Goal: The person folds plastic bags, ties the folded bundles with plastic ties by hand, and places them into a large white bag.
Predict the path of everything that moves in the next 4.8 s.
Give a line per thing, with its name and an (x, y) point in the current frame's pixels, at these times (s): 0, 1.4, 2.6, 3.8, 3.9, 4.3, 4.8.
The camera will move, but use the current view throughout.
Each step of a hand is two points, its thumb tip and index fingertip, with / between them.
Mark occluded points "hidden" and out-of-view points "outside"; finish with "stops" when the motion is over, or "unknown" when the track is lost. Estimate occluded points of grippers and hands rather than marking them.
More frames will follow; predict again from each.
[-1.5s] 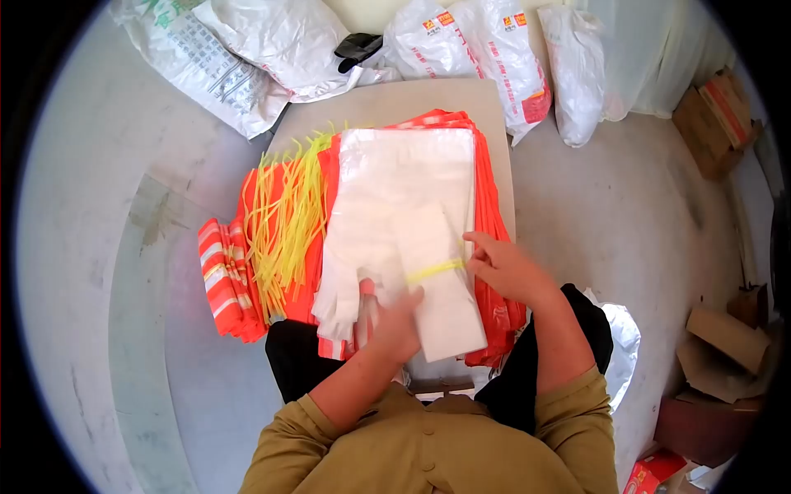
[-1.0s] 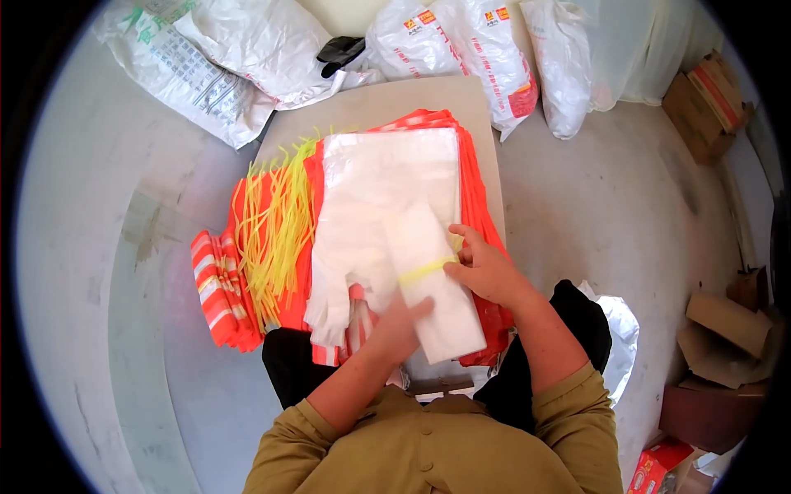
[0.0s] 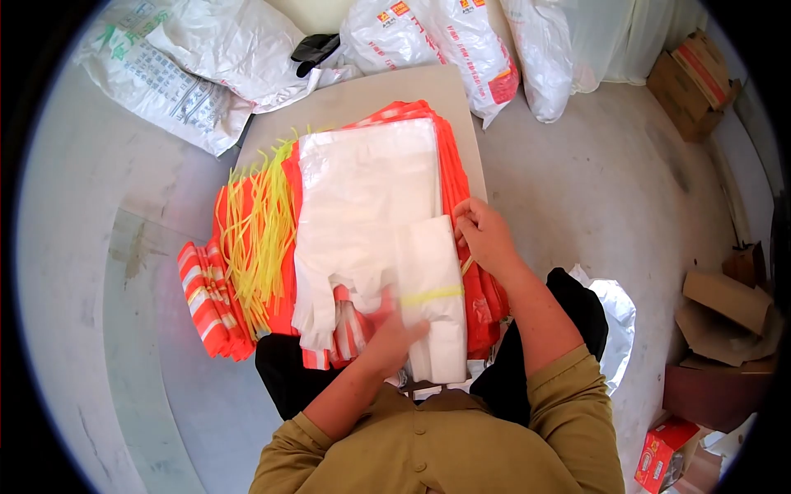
white bag bundle with yellow tie: (431, 298) (435, 255) (649, 226) (585, 333) (582, 340) stops
large open white sack: (614, 325) (614, 325) (614, 325) (614, 325) (614, 325) (615, 338) (593, 342)
left hand: (424, 323)/(428, 305) (431, 306)/(431, 287) (395, 375)/(401, 374) (397, 378)/(395, 371) (398, 379)/(394, 371) (400, 382)/(398, 374) (404, 383)/(401, 376)
right hand: (458, 220)/(455, 218) (450, 264)/(441, 227) (639, 281)/(657, 236) (584, 349)/(596, 332) (583, 358)/(596, 343) (588, 365)/(592, 355) (549, 365)/(553, 355)

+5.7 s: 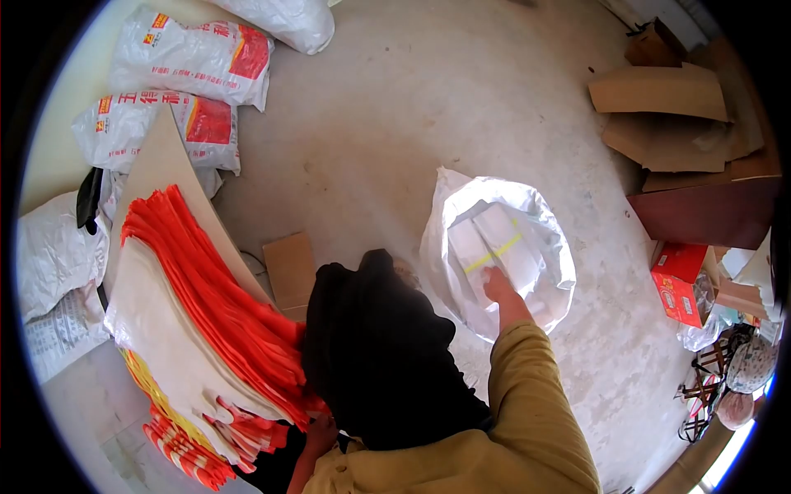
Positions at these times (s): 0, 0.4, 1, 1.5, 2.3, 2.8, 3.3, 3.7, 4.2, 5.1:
large open white sack: (502, 256) (502, 256) (502, 256) (502, 256) (502, 256) (503, 252) (501, 260) (502, 267) (481, 283) (483, 294)
left hand: (337, 422)/(331, 423) (337, 422)/(331, 423) (336, 424)/(331, 424) (338, 424)/(334, 423) (338, 426)/(336, 423) (340, 422)/(336, 419) (340, 416)/(337, 410) (336, 410)/(335, 405) stops
right hand: (487, 280)/(484, 270) (486, 293)/(488, 280) (510, 277)/(517, 271) (509, 275)/(512, 270) (471, 258)/(474, 249) (459, 289)/(457, 285) (454, 297)/(459, 278) (484, 330)/(480, 314) (454, 346)/(453, 333) (495, 317)/(482, 308)

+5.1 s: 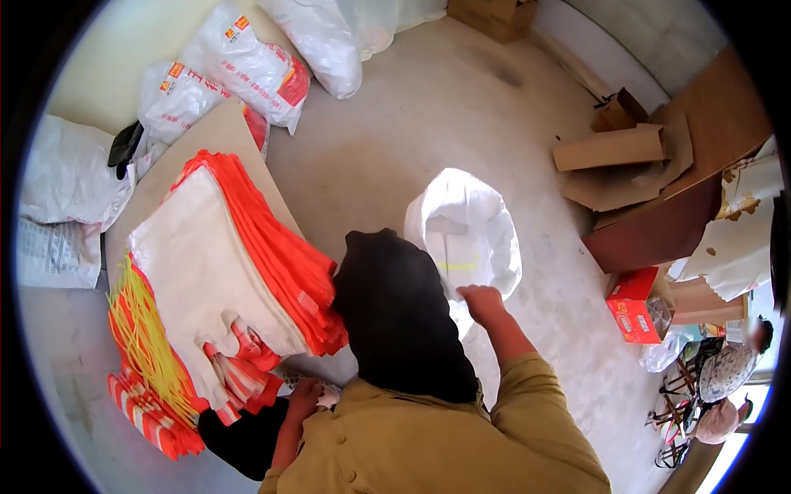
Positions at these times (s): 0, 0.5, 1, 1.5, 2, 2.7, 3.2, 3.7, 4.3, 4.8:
left hand: (318, 385)/(318, 383) (316, 385)/(317, 383) (323, 382)/(321, 378) (321, 377)/(321, 373) (319, 384)/(317, 377) (196, 380)/(185, 361) (169, 339)/(175, 324) (198, 373)/(192, 360) (189, 325)/(189, 312) (211, 349)/(204, 337)
right hand: (470, 297)/(459, 293) (459, 325)/(454, 325) (458, 323)/(461, 319) (325, 267)/(314, 249) (223, 333)/(207, 321) (218, 301)/(222, 301) (218, 301)/(219, 302) (223, 342)/(215, 335) (228, 343)/(225, 338) (219, 334)/(207, 331)

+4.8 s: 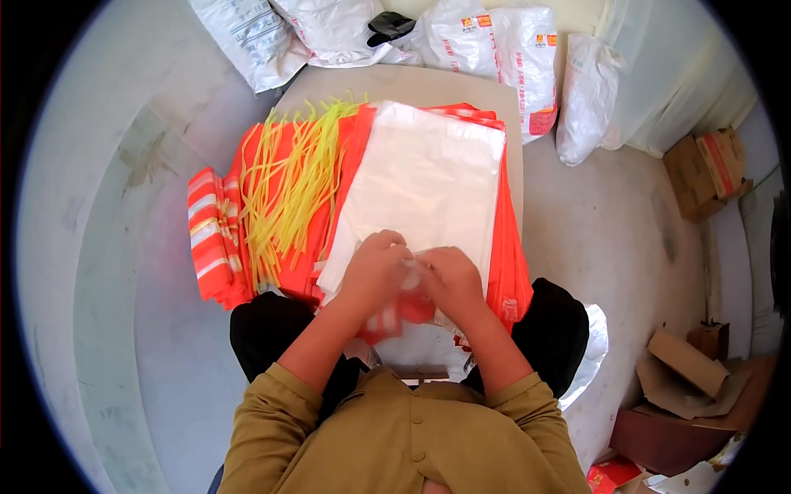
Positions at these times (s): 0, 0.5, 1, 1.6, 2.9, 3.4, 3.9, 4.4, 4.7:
left hand: (400, 268)/(407, 255) (402, 263)/(404, 251) (404, 245)/(396, 242) (401, 271)/(405, 261) (403, 269)/(412, 257) (406, 258)/(406, 248) (405, 262)/(412, 241) (400, 255)/(410, 239) (411, 252)/(419, 242)
right hand: (428, 267)/(421, 255) (448, 252)/(438, 235) (486, 257)/(487, 233) (473, 290)/(459, 272) (429, 236)/(415, 215) (442, 245)/(433, 235) (436, 265)/(426, 251) (442, 258)/(435, 249) (451, 257)/(446, 250)

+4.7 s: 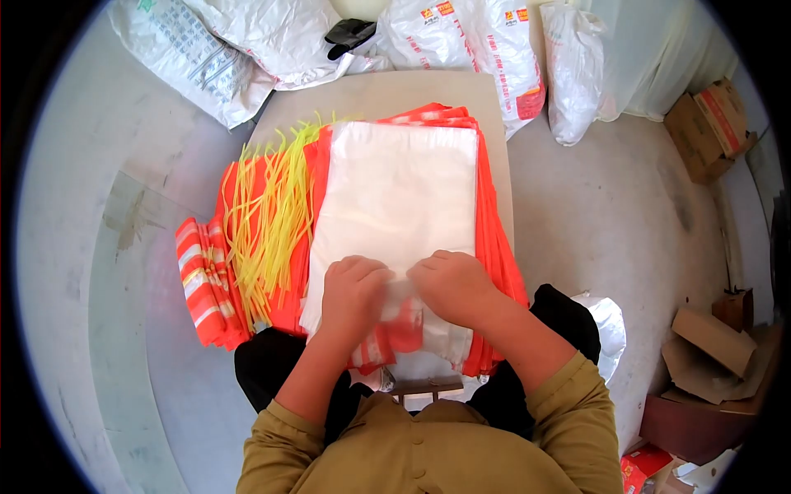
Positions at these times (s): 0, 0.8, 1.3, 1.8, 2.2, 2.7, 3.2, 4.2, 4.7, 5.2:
batch of white plastic bags: (395, 222) (402, 255) (405, 260) (410, 253) (410, 252) (410, 250) (412, 249) (425, 252) (425, 247) (426, 234)
left hand: (382, 286)/(388, 275) (388, 290)/(391, 270) (371, 266)/(367, 272) (362, 258)/(358, 267) (353, 260)/(345, 252) (362, 266)/(356, 253) (391, 283)/(376, 240) (361, 274)/(371, 261) (366, 266)/(362, 240) (364, 244)/(350, 215)
right hand: (425, 286)/(418, 280) (442, 278)/(439, 268) (432, 247)/(435, 241) (465, 238)/(461, 213) (472, 233)/(468, 219) (467, 235)/(460, 228) (458, 269)/(460, 225) (481, 264)/(472, 249) (486, 247)/(480, 240) (489, 231)/(491, 223)

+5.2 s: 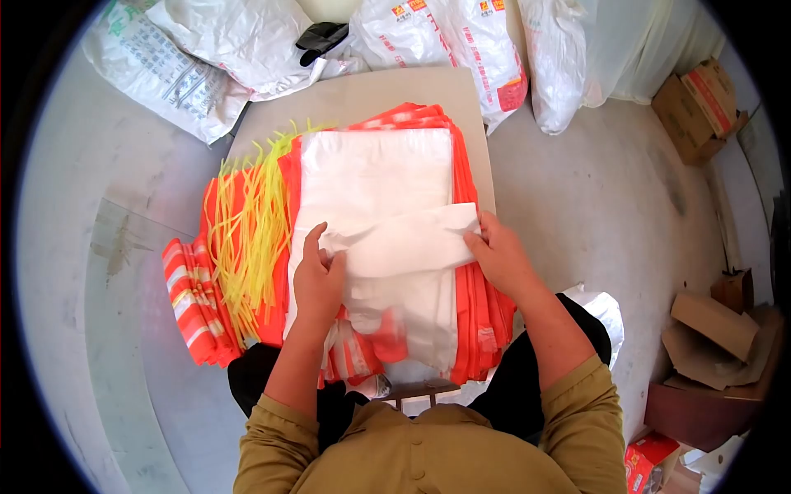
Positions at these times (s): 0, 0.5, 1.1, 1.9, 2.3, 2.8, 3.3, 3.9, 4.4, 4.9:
batch of white plastic bags: (402, 243) (401, 244) (408, 245) (412, 238) (442, 271) (436, 272) (432, 274) (432, 273) stops
left hand: (339, 257)/(324, 229) (341, 255)/(327, 228) (398, 286)/(401, 249) (381, 269)/(388, 237) (416, 288)/(423, 276) (423, 331)/(402, 295) (436, 352)/(438, 304) (439, 350)/(457, 313) (437, 348)/(455, 317) (434, 348)/(452, 319)
right hand: (468, 236)/(470, 226) (468, 235)/(474, 207) (392, 304)/(386, 250) (464, 239)/(456, 211) (477, 214)/(480, 185) (455, 222)/(466, 180) (464, 236)/(468, 199) (461, 236)/(463, 227) (461, 233)/(463, 221) (456, 217)/(451, 212)

